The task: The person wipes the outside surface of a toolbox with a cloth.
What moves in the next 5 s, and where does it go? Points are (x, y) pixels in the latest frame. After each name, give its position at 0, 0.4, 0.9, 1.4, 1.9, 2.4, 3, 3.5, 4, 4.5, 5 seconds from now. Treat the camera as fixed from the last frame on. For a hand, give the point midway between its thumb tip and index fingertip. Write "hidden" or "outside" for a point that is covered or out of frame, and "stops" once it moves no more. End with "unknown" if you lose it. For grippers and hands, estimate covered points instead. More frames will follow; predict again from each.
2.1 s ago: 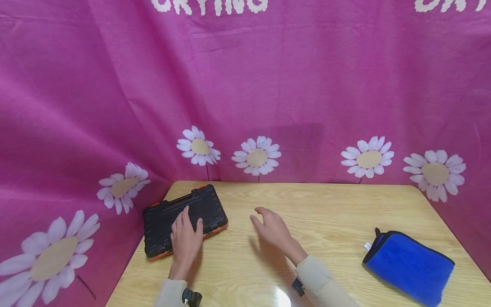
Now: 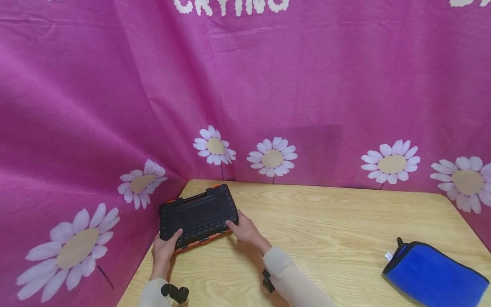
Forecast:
black and orange toolbox: (199, 217) (200, 217) (199, 217) (199, 218) (201, 217) (205, 212) (224, 210) (232, 207) (244, 210) (256, 213) (269, 220)
left hand: (175, 227) (174, 228) (174, 228) (174, 228) (175, 226) (179, 221) (196, 218) (203, 215) (213, 217) (223, 218) (233, 223)
right hand: (234, 212) (236, 210) (238, 210) (237, 210) (240, 211) (246, 208) (264, 208) (276, 209) (288, 215) (302, 221) (315, 231)

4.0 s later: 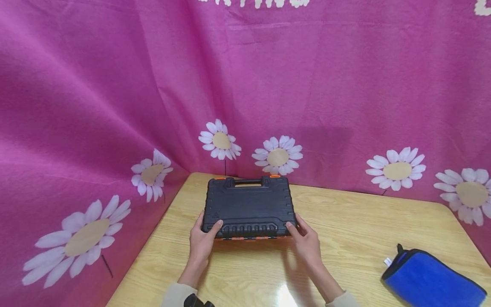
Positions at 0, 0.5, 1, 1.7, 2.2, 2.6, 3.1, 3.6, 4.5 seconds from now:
black and orange toolbox: (249, 207) (261, 211) (273, 219) (286, 229) (298, 239) (303, 246) (306, 249) stops
left hand: (216, 212) (226, 214) (236, 219) (248, 227) (259, 235) (264, 241) (267, 243) (268, 243) (268, 231)
right hand: (292, 215) (306, 222) (318, 232) (332, 243) (342, 253) unknown

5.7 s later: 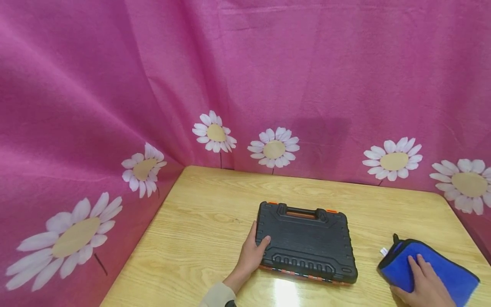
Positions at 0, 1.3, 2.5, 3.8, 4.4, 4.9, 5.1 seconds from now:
blue cloth with black trim: (428, 274) (438, 266) (402, 250) (364, 218) (336, 212) (317, 213) (311, 212)
right hand: (396, 268) (424, 258) (406, 237) (368, 208) (339, 201) (315, 200) (309, 200)

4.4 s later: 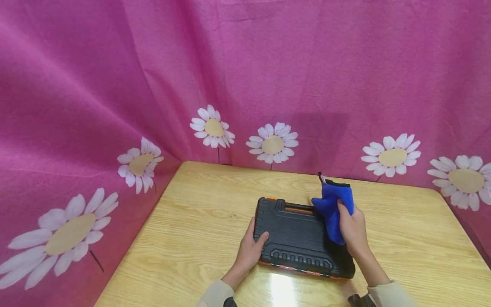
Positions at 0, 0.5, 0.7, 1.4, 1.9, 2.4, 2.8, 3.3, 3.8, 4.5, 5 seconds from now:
blue cloth with black trim: (335, 209) (316, 210) (310, 209) (280, 211) (276, 213) (275, 213) (276, 213) (282, 213) (288, 213) (303, 214) (315, 215)
right hand: (337, 197) (314, 197) (308, 196) (268, 205) (258, 215) stops

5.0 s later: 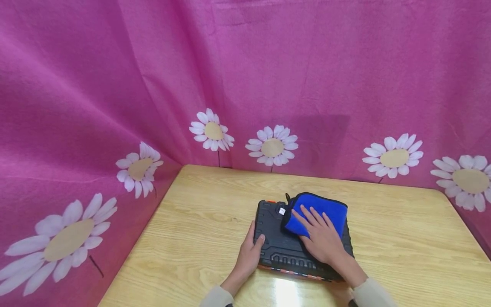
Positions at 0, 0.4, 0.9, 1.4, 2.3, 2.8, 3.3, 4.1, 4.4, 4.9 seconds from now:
blue cloth with black trim: (315, 217) (319, 218) (322, 218) (324, 218) (341, 221) (344, 222) (344, 226) (319, 224) (304, 222) (282, 218)
right hand: (296, 219) (299, 219) (304, 221) (309, 221) (326, 223) (332, 226) (323, 230) (301, 227) (287, 224) (268, 222)

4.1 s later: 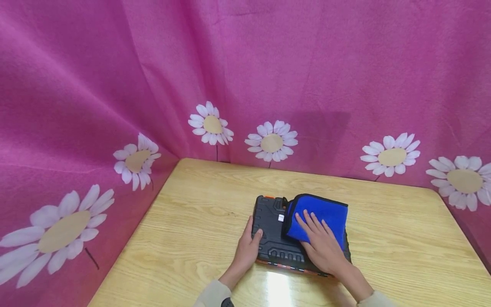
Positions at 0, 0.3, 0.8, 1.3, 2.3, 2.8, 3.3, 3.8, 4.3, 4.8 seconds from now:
blue cloth with black trim: (317, 221) (302, 218) (280, 214) (275, 214) (278, 216) (284, 219) (297, 223) (315, 227) (329, 230) (337, 232)
right hand: (299, 223) (285, 220) (266, 217) (261, 218) (265, 222) (271, 226) (282, 230) (298, 233) (311, 235) (319, 236)

